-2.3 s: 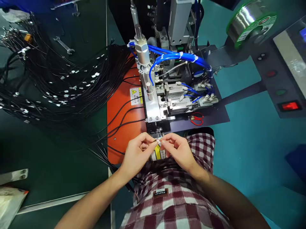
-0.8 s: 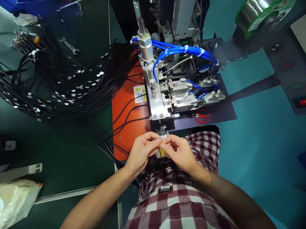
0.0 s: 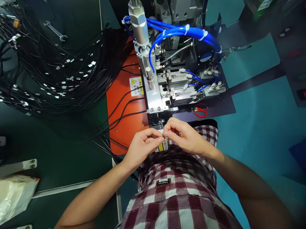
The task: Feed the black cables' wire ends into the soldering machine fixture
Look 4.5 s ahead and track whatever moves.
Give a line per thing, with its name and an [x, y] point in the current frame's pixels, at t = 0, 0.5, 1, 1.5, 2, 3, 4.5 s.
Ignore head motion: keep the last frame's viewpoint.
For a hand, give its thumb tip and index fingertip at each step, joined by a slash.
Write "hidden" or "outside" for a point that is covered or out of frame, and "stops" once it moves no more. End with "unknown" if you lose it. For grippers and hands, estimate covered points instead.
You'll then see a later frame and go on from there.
right hand: [166, 131]/[168, 137] [168, 136]/[168, 137] [165, 138]/[167, 141] [166, 137]/[168, 141] [167, 135]/[169, 138] [165, 140]/[167, 140] [166, 137]/[167, 140]

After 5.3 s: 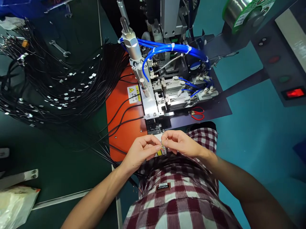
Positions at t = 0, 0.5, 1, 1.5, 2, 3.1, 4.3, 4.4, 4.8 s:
black cable with stripped wire ends: [125, 153] [124, 154] [124, 155] [124, 155] [125, 152] [125, 144] stops
left hand: [162, 146]/[160, 146] [158, 139]/[156, 141] [157, 139]/[156, 143] [158, 139]/[156, 142] [158, 139]/[157, 141] [151, 132]/[159, 126] stops
right hand: [161, 142]/[164, 145] [160, 140]/[161, 142] [160, 138]/[161, 141] [160, 138]/[160, 141] [162, 137]/[165, 140] [162, 123]/[163, 127] stops

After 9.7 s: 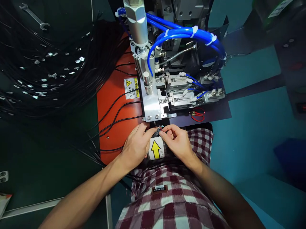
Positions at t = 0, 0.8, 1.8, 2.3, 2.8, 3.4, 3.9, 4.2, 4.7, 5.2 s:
black cable with stripped wire ends: [120, 148] [121, 148] [123, 148] [121, 149] [119, 131] [116, 112] [117, 116] stops
black cable with stripped wire ends: hidden hidden hidden hidden hidden hidden [119, 179] [82, 187] [112, 191] [106, 181]
left hand: [152, 134]/[157, 129] [148, 137]/[155, 130] [153, 136]/[158, 128] [146, 140]/[150, 129] [134, 145]/[137, 131] [129, 128]/[134, 116] [122, 177]/[126, 178] [83, 193]/[95, 190] [137, 190]/[139, 192] [105, 186]/[112, 183]
right hand: [163, 132]/[164, 133] [163, 124]/[164, 127] [162, 124]/[163, 128] [162, 123]/[163, 128] [163, 124]/[164, 128] [190, 131]/[188, 133] [193, 137]/[191, 138] [180, 148]/[180, 150] [154, 198]/[150, 192] [133, 185]/[127, 181]

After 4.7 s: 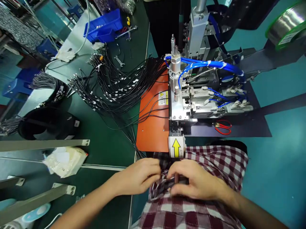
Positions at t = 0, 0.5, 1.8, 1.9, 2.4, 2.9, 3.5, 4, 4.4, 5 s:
black cable with stripped wire ends: [142, 167] [136, 164] [151, 137] [151, 136] [151, 137] [150, 137] [150, 137] [149, 136] [150, 138] [149, 134]
left hand: [159, 172]/[160, 177] [135, 167]/[140, 167] [180, 137]/[183, 133] [180, 137]/[182, 136] [180, 139]/[179, 140] [180, 134]/[178, 138] [178, 134]/[176, 139] [176, 134]/[174, 139] [177, 135]/[175, 139] [173, 132]/[172, 135]
right hand: [172, 181]/[169, 176] [153, 177]/[148, 173] [189, 135]/[187, 133] [188, 134]/[187, 137] [183, 138]/[185, 138] [181, 140]/[181, 139] [181, 136]/[181, 139] [181, 138]/[180, 140] [180, 140]/[180, 143] [173, 136]/[174, 142]

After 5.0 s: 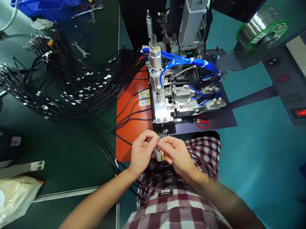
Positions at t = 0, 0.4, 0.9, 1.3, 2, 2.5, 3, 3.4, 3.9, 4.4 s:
black cable with stripped wire ends: [130, 144] [129, 143] [129, 146] [130, 147] [130, 149] [130, 149] [130, 149] [130, 149] [133, 147] [137, 146]
left hand: [157, 137]/[157, 139] [159, 137]/[158, 139] [161, 138]/[159, 141] [163, 139]/[161, 141] [163, 141]/[163, 143] [163, 141]/[162, 142] [163, 141]/[161, 143] [164, 141]/[161, 144] [165, 143]/[165, 143] [165, 140]/[166, 139]
right hand: [158, 142]/[159, 148] [161, 140]/[163, 148] [163, 139]/[164, 142] [165, 138]/[165, 142] [167, 133]/[167, 137] [166, 138]/[166, 141] [166, 139]/[166, 142] [165, 141]/[164, 142] [166, 139]/[167, 144] [172, 136]/[172, 141]

